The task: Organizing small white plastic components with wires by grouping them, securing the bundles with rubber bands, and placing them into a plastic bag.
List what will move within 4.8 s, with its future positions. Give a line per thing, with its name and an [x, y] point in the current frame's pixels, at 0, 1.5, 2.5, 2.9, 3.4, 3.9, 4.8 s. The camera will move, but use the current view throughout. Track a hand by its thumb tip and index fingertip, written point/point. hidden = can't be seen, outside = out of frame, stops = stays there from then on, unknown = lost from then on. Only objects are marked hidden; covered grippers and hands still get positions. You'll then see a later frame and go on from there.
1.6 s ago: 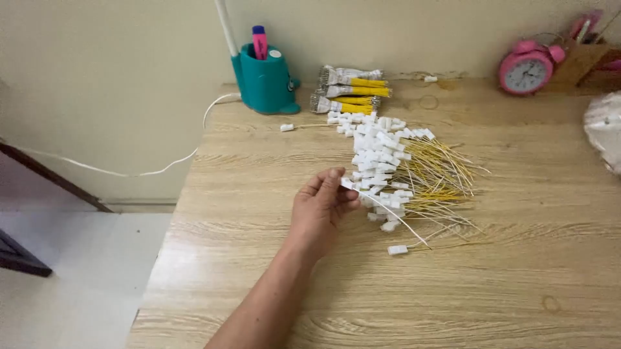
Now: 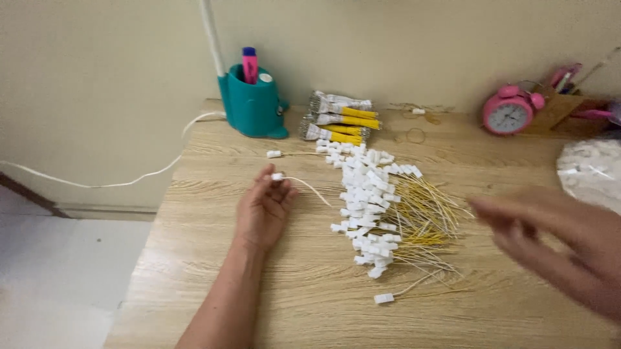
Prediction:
white connector with white wire: [299, 181] [291, 196] [283, 211] [253, 212] [255, 200] [306, 183] [315, 182]
white connector with yellow wire: [290, 154] [290, 154] [282, 156] [279, 157] [268, 151] [255, 149] [255, 149]
left hand: [269, 177]/[270, 168] [268, 182]/[267, 166] [277, 161]/[279, 157] [253, 158]/[253, 155] [247, 147]/[246, 143] [304, 145]/[307, 141] [304, 138]/[308, 141]
right hand: [488, 219]/[463, 189] [347, 160]/[350, 148] [366, 158]/[359, 151] [348, 142]/[342, 138] [341, 153]/[338, 151] [347, 150]/[352, 153] [337, 137]/[347, 137]

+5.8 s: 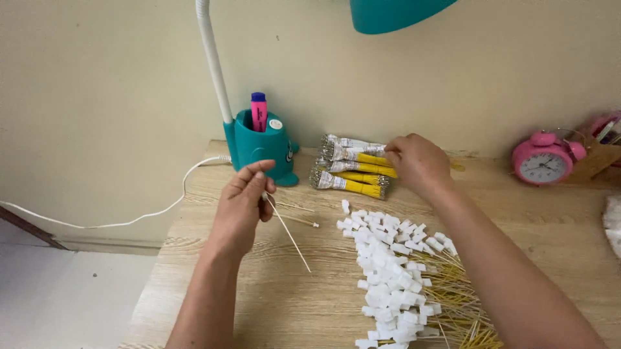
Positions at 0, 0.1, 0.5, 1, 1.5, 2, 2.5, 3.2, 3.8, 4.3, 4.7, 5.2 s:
white connector with white wire: [286, 229] [292, 230] [291, 245] [300, 270] hidden hidden hidden outside outside hidden hidden hidden
paper-wrapped bundle of yellow wires: [361, 156] [362, 155] [358, 154] [367, 134] [350, 319] outside outside outside outside outside outside outside
single yellow wire: hidden hidden hidden hidden hidden hidden hidden hidden hidden [508, 302] [490, 303] [502, 288]
left hand: [260, 173]/[271, 162] [266, 176]/[278, 165] [285, 183]/[298, 174] [313, 185]/[308, 173] [333, 279]/[354, 299] outside outside outside outside outside outside outside
right hand: [384, 158]/[383, 152] [381, 158]/[380, 153] [364, 160]/[365, 154] [371, 151]/[374, 140] [408, 345]/[392, 338] outside outside outside [444, 340]/outside [536, 281]/[528, 296] [531, 298]/[496, 298] [559, 255]/[557, 255]

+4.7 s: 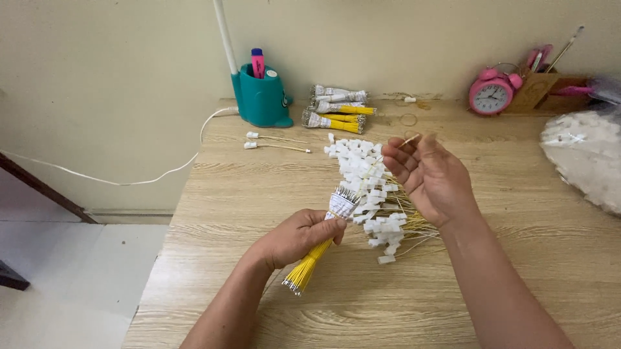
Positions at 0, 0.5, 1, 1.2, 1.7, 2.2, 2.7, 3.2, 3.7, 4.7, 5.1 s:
white connector with white wire: hidden hidden hidden hidden [323, 281] [331, 287] [369, 214] [365, 199] [369, 200] [370, 204] [371, 208]
paper-wrapped bundle of yellow wires: [321, 242] [319, 243] [275, 217] [271, 213] stops
single yellow wire: [406, 143] [416, 139] [395, 206] [393, 207] [388, 211] [382, 208] [420, 189] [381, 206] [382, 205] [378, 208] [380, 211]
left hand: [345, 221]/[338, 244] [342, 219]/[335, 244] [283, 191]/[263, 191] [331, 182]/[326, 172] [364, 197]/[367, 204] [371, 209]/[374, 212] [348, 198]/[355, 185] [357, 201]/[362, 186] [353, 196]/[362, 185] [359, 202]/[366, 191] [362, 206]/[369, 195]
right hand: [427, 133]/[409, 140] [443, 106]/[446, 109] [390, 162]/[383, 153] [375, 183]/[375, 170] [385, 214]/[390, 193] [384, 218]/[385, 206] [428, 196]/[425, 191] [392, 207]/[388, 207] [396, 205]/[391, 208] [386, 205]/[388, 213] [386, 206]/[386, 214]

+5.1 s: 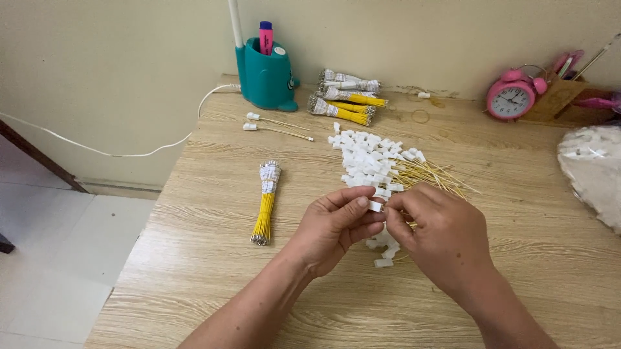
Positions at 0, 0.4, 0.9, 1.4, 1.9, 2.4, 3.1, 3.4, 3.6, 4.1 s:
white connector with white wire: [376, 207] [374, 202] [419, 229] hidden hidden hidden hidden hidden hidden hidden
paper-wrapped bundle of yellow wires: [266, 203] [266, 203] [268, 181] [267, 161] [433, 171] [410, 73] [336, 86] [339, 91] [341, 85] [343, 78]
left hand: [366, 204]/[373, 192] [363, 200]/[370, 188] [282, 193]/[261, 172] [264, 180]/[258, 154] [435, 185]/[413, 146] [312, 164]/[315, 146] [312, 163]/[317, 149] stops
right hand: [392, 206]/[392, 215] [389, 216]/[393, 197] [442, 236]/[432, 232] [426, 249]/[418, 234] [414, 212]/[406, 169] [412, 97]/[412, 75] [346, 95]/[342, 90] [349, 98]/[345, 96] [350, 94]/[347, 91] [352, 89]/[351, 84]

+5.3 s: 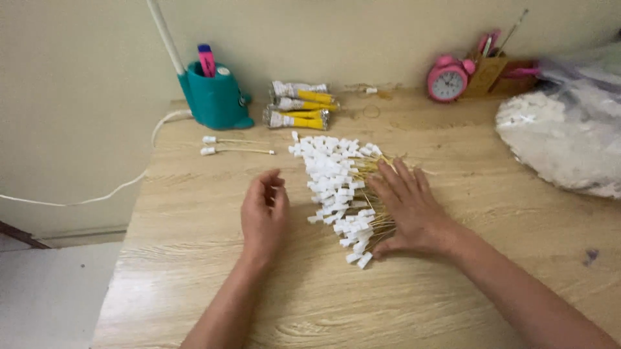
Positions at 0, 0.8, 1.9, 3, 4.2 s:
pile of white connectors with yellow and white wires: [353, 194] [358, 189] [338, 189] [345, 186] [310, 213]
left hand: [282, 191]/[282, 175] [403, 266]/[372, 282] [367, 224]/[355, 216] [366, 233]/[352, 217] [339, 248]/[337, 242]
right hand: [371, 260]/[368, 174] [357, 140]/[356, 120] [334, 145]/[332, 135] [402, 159]/[404, 171] [343, 241]/[334, 224]

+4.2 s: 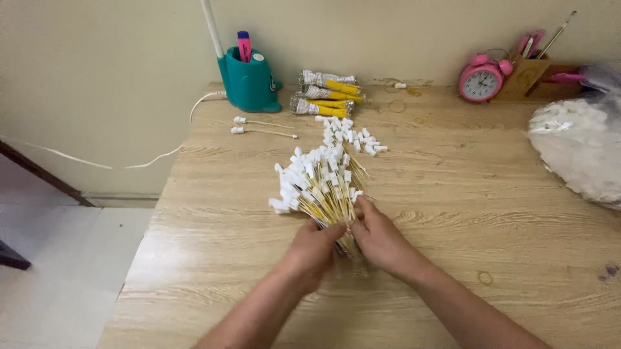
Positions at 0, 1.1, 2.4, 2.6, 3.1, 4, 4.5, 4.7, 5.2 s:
pile of white connectors with yellow and white wires: [322, 192] [301, 181] [288, 190] [285, 188] [288, 186] [314, 208] [346, 234] [348, 229] [354, 224]
left hand: [344, 224]/[344, 220] [320, 208]/[277, 201] [286, 217]/[259, 221] [284, 217]/[255, 216] [321, 224]/[261, 163] [329, 244]/[297, 175] [344, 266]/[347, 196] [345, 264]/[353, 199] [348, 258]/[356, 202]
right hand: [349, 220]/[343, 205] [360, 172]/[368, 165] [311, 237]/[323, 241] [337, 193]/[339, 198] [311, 149]/[311, 146] [329, 158]/[318, 158] [370, 161]/[357, 164] [363, 147]/[355, 153] [383, 177]/[375, 155]

